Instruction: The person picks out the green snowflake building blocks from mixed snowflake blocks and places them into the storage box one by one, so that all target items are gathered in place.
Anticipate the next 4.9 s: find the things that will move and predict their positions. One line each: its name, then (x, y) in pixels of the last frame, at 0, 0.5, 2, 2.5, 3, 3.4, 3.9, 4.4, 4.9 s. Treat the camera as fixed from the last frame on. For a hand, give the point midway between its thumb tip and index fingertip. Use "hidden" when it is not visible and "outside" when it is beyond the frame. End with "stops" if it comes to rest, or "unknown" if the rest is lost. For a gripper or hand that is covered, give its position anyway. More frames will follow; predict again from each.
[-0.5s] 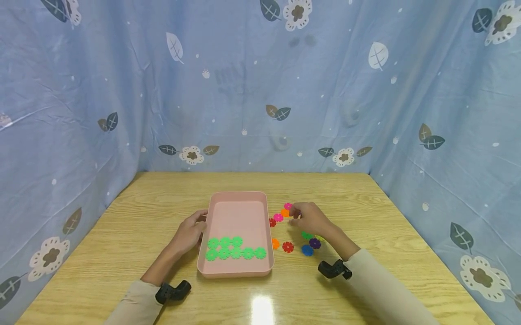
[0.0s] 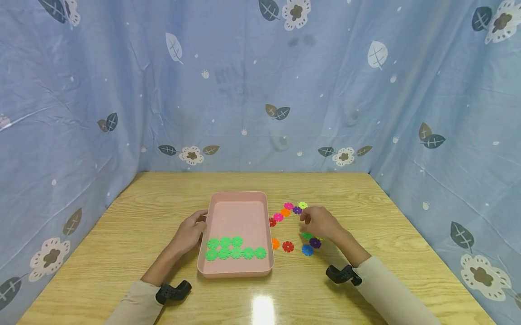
green snowflake block: (307, 235) (306, 233) (299, 225) (285, 217) (267, 217) (256, 225) (252, 232) (250, 238) (249, 241)
right hand: (303, 228) (307, 234) (301, 222) (287, 215) (268, 215) (257, 224) (251, 230) (249, 235) (251, 239)

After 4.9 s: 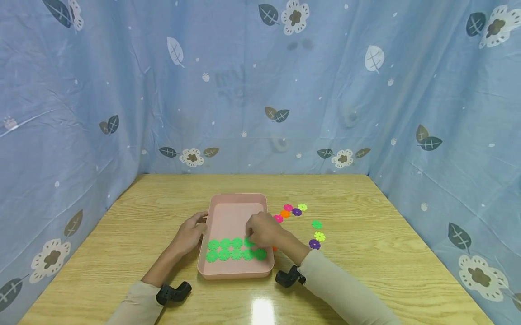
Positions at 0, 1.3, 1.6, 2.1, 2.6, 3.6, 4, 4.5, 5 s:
right hand: (251, 240) (249, 228) (255, 223) (267, 222) (283, 221) (314, 220) (316, 224) stops

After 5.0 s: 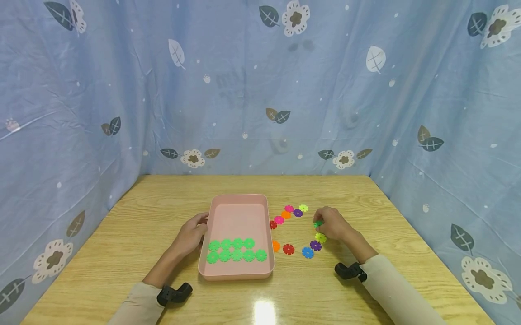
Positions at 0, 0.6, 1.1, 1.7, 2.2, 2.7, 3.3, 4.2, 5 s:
green snowflake block: (318, 225) (317, 224) (311, 222) (294, 217) (278, 218) (269, 223) (261, 232) (260, 240) (259, 244)
right hand: (318, 228) (317, 228) (313, 224) (296, 218) (280, 219) (269, 223) (262, 231) (260, 240) (259, 242)

